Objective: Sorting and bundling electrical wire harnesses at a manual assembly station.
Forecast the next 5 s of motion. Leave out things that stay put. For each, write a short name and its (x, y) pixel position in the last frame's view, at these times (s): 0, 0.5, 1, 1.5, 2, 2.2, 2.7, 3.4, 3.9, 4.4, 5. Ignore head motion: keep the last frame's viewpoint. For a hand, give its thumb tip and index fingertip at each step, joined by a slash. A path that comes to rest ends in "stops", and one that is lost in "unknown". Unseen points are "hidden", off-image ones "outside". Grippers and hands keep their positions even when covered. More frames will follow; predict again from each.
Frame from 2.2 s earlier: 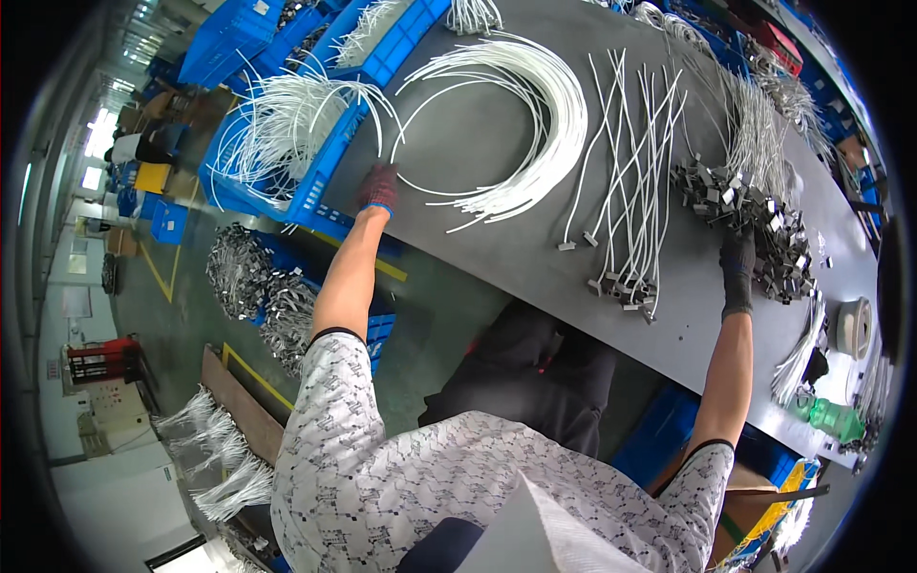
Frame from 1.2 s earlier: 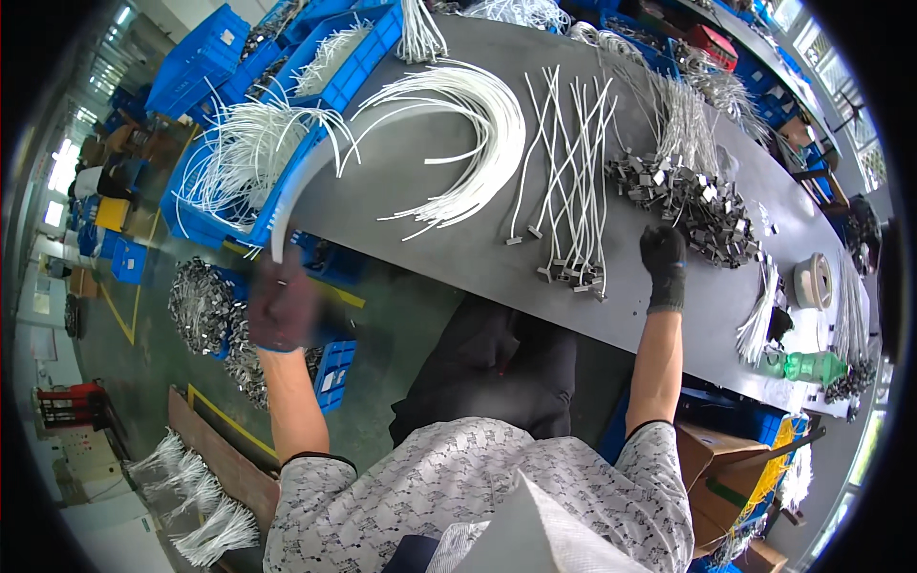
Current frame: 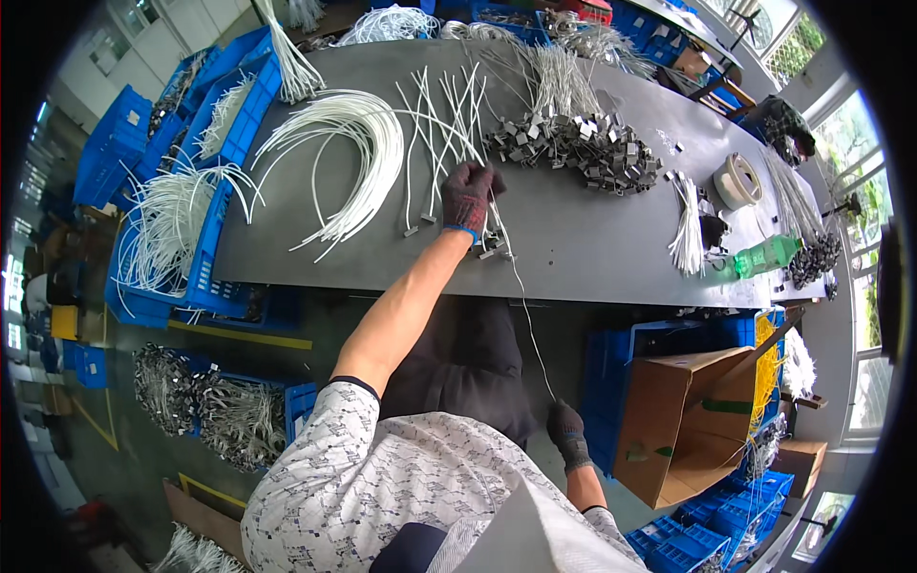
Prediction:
white insulating sleeve: (384, 112) (484, 137) (425, 98) (423, 92) (481, 158) (512, 195) (489, 169) hidden hidden hidden hidden
thin wire with metal terminal: (521, 294) (520, 280) (516, 273) (501, 263) (495, 193) (517, 207) (489, 173) hidden hidden hidden hidden
white insulating sleeve: hidden hidden hidden hidden hidden hidden hidden (324, 134) (321, 138) (326, 133) (272, 169)
thin wire with metal terminal: hidden hidden hidden hidden hidden hidden hidden hidden (557, 143) (582, 210) (568, 303)
left hand: (484, 167)/(487, 173) (516, 257)/(519, 258) (477, 186)/(487, 189) (480, 184)/(484, 183) (521, 248)/(525, 253) (532, 286)/(535, 283) (492, 230)/(488, 240) (261, 218)/(260, 220) (258, 225)/(254, 229) (256, 219)/(255, 219) (213, 237)/(225, 224)
right hand: (553, 409)/(553, 410) (548, 398)/(548, 398) (549, 382)/(540, 405) (546, 381)/(535, 413) (531, 326)/(528, 337) (534, 298)/(532, 283) (543, 220)/(541, 224) (548, 168)/(560, 175) (557, 206)/(554, 208) (587, 338)/(585, 334) (560, 434)/(561, 433)

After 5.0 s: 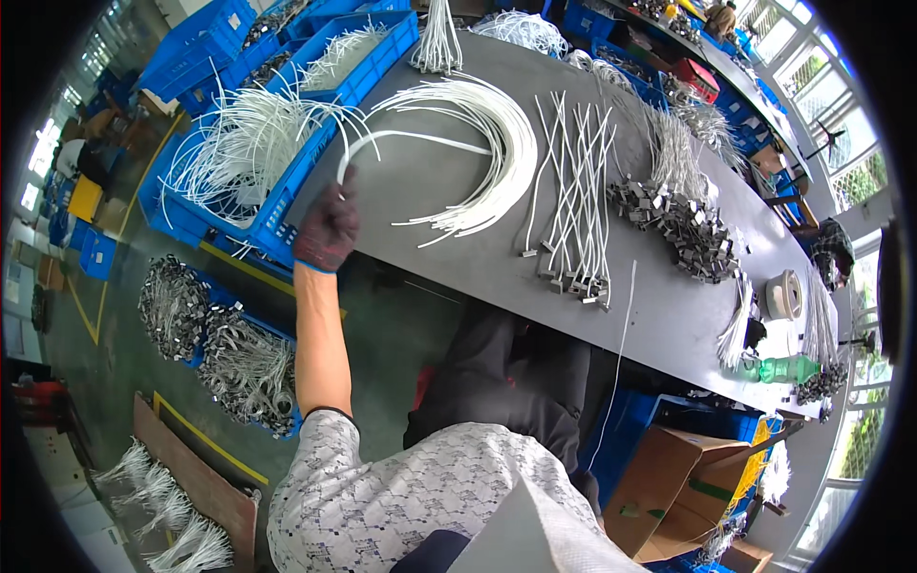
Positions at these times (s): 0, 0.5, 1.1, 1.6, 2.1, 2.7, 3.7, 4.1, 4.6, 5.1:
white insulating sleeve: (418, 136) (494, 58) (541, 136) (625, 219) (608, 217) hidden hidden hidden hidden hidden
thin wire with metal terminal: (619, 361) (614, 304) (597, 342) (618, 273) (623, 238) hidden hidden hidden hidden hidden
white insulating sleeve: hidden hidden hidden hidden hidden hidden hidden (485, 174) (522, 183) (602, 189)
thin wire with metal terminal: hidden hidden hidden hidden hidden hidden (699, 272) (690, 285) (635, 385) (618, 322)
left hand: (334, 183)/(353, 173) (589, 153)/(595, 152) (639, 241)/(638, 243) (634, 341)/(628, 342) (617, 326)/(614, 328) (429, 242)/(418, 227) (438, 217)/(431, 211) (397, 233)/(394, 228) (544, 274)/(546, 275) (653, 273)/(651, 274)
right hand: (573, 477)/(573, 476) (581, 426)/(579, 421) (580, 456)/(577, 458) (598, 421)/(593, 418) (644, 342)/(622, 334) (695, 262)/(706, 259) (669, 309)/(679, 314) (651, 334)/(656, 334) (553, 485)/(551, 484) (582, 444)/(579, 442)

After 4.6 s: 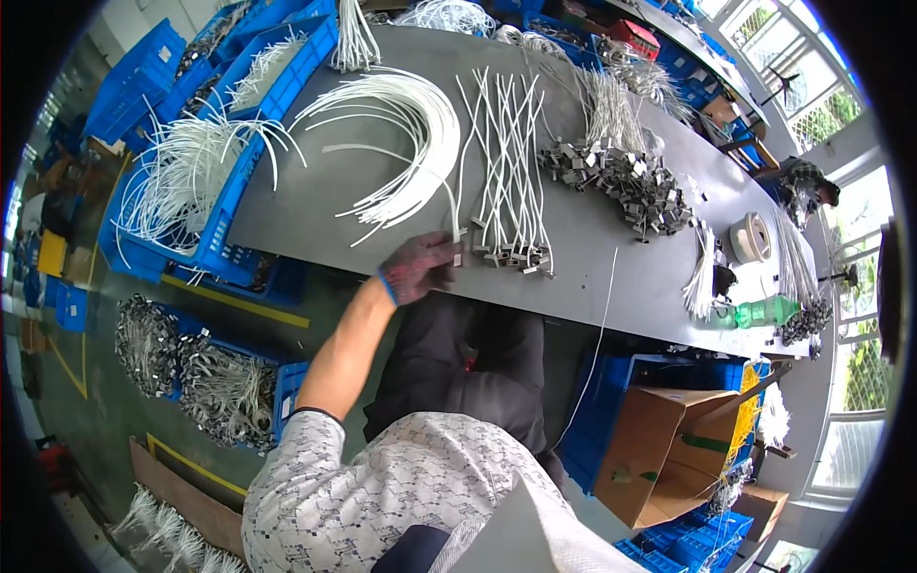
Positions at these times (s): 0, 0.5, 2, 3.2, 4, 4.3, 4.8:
white insulating sleeve: (418, 165) (512, 153) (547, 170) hidden hidden hidden hidden
thin wire with metal terminal: (599, 344) (567, 284) (548, 180) hidden hidden hidden hidden
white insulating sleeve: hidden hidden hidden (383, 154) (355, 185) (498, 216) (455, 116)
thin wire with metal terminal: hidden hidden hidden (644, 201) (593, 351) (601, 309) (540, 311)
left hand: (457, 250)/(462, 251) (583, 228)/(583, 230) (548, 267)/(548, 274) (363, 240)/(355, 238) (438, 263)/(445, 259) (580, 298)/(578, 299) (544, 182)/(546, 186)
right hand: (536, 459)/(535, 457) (553, 413)/(550, 412) (546, 279)/(549, 270) (630, 247)/(632, 253) (545, 456)/(545, 460) (545, 429)/(542, 428) (553, 428)/(548, 425)

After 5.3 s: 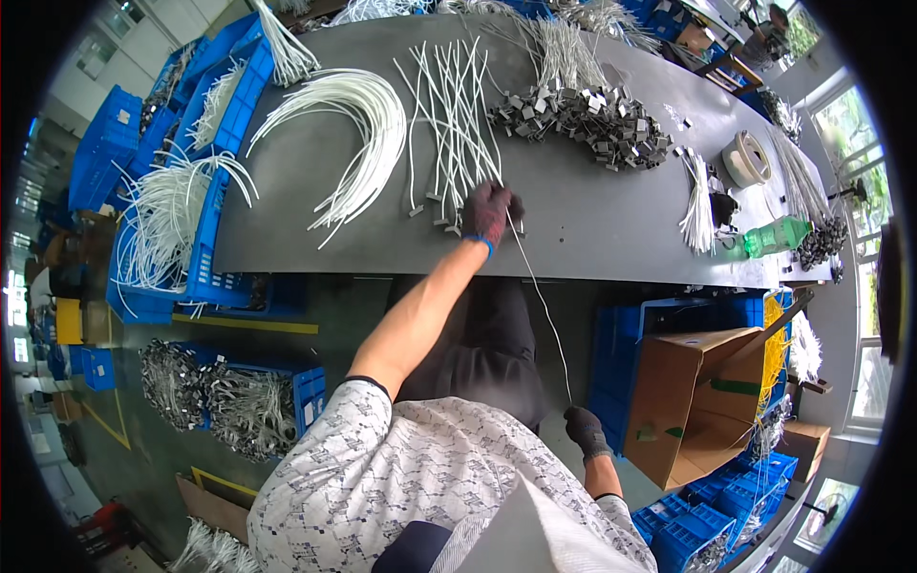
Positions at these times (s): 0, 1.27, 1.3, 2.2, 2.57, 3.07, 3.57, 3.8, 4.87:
white insulating sleeve: (483, 107) (498, 119) (495, 122) hidden hidden hidden hidden hidden hidden
thin wire with metal terminal: (533, 279) (501, 130) (498, 131) hidden hidden hidden hidden hidden hidden
white insulating sleeve: hidden hidden hidden (358, 158) (342, 184) (255, 159) (333, 73) (467, 104) (516, 174)
thin wire with metal terminal: hidden hidden hidden hidden (624, 178) (579, 306) (594, 234) (555, 227) (539, 232)
left hand: (511, 192)/(514, 198) (520, 228)/(517, 236) (511, 221)/(508, 229) (340, 251)/(335, 256) (293, 260)/(309, 250) (179, 199)/(189, 164) (473, 72)/(473, 71) (540, 197)/(538, 195) (555, 283)/(551, 279)
right hand: (571, 419)/(566, 415) (542, 219)/(527, 220) (538, 212)/(526, 214) (606, 160)/(614, 163) (609, 283)/(606, 277) (554, 436)/(551, 432) (563, 377)/(560, 372) (556, 375)/(552, 370) (554, 377)/(551, 372)

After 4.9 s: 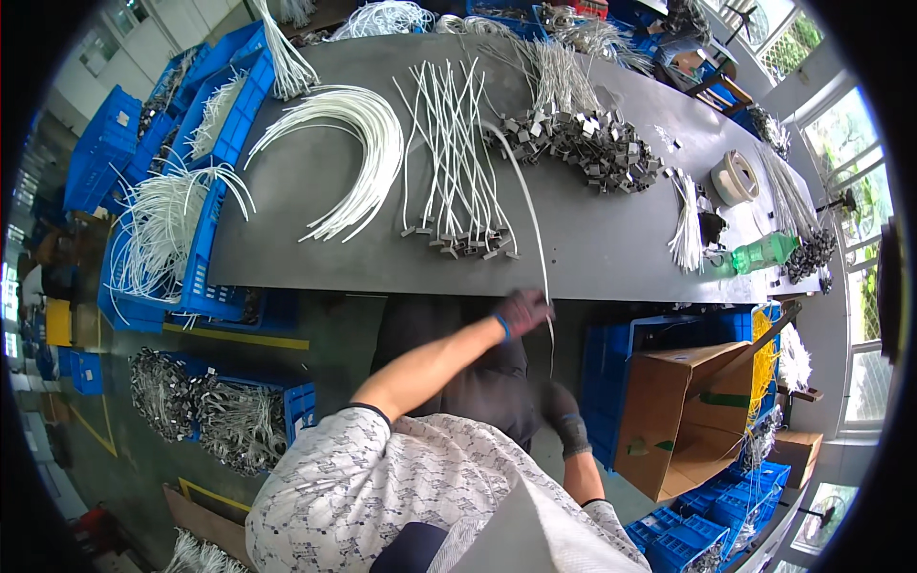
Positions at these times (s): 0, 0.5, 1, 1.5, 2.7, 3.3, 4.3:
white insulating sleeve: (529, 201) (561, 193) (518, 158) hidden hidden hidden hidden
thin wire with metal terminal: (543, 258) (561, 207) (517, 167) hidden hidden hidden hidden
white insulating sleeve: hidden hidden hidden hidden (382, 203) (480, 115) (526, 193)
thin wire with metal terminal: hidden hidden hidden hidden (550, 320) (560, 271) (530, 206)
left hand: (557, 308)/(554, 304) (558, 299)/(554, 304) (519, 249)/(519, 255) (355, 223)/(340, 210) (383, 303)/(396, 295) (564, 191)/(565, 194) (558, 293)/(559, 297)
right hand: (547, 398)/(545, 393) (581, 308)/(556, 304) (551, 242)/(533, 244) (606, 196)/(616, 200) (541, 442)/(540, 438) (557, 406)/(554, 404) (582, 297)/(555, 293)

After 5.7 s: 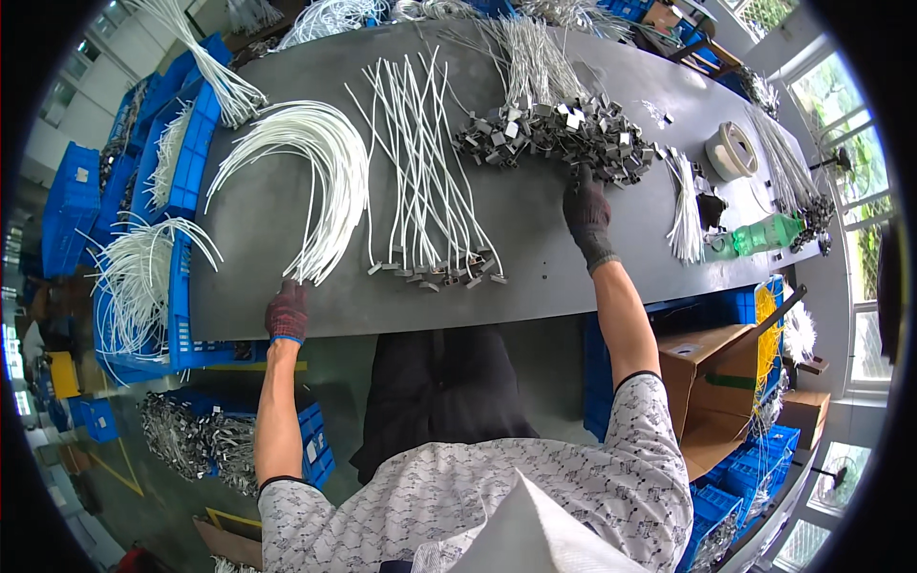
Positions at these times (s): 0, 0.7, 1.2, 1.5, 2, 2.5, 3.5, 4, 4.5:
white insulating sleeve: (312, 186) (322, 202) (354, 182) (469, 165) (387, 121) (512, 178) (490, 232) (459, 171) hidden
thin wire with metal terminal: hidden (602, 176) (577, 338) (560, 277) (542, 288) (528, 228) (493, 242) (463, 181) hidden
left hand: (305, 285)/(301, 290) (340, 314)/(344, 317) (392, 277)/(398, 273) (542, 272)/(541, 271) (518, 208)/(519, 209) (551, 304)/(551, 309) (532, 323)/(536, 326) (485, 267)/(478, 272) (305, 290)/(300, 290)
right hand: (574, 188)/(587, 174) (591, 235)/(594, 239) (556, 461)/(557, 459) (548, 422)/(544, 417) (550, 428)/(547, 422) (546, 384)/(548, 378) (557, 323)/(523, 323) (506, 260)/(484, 273) (574, 209)/(602, 199)

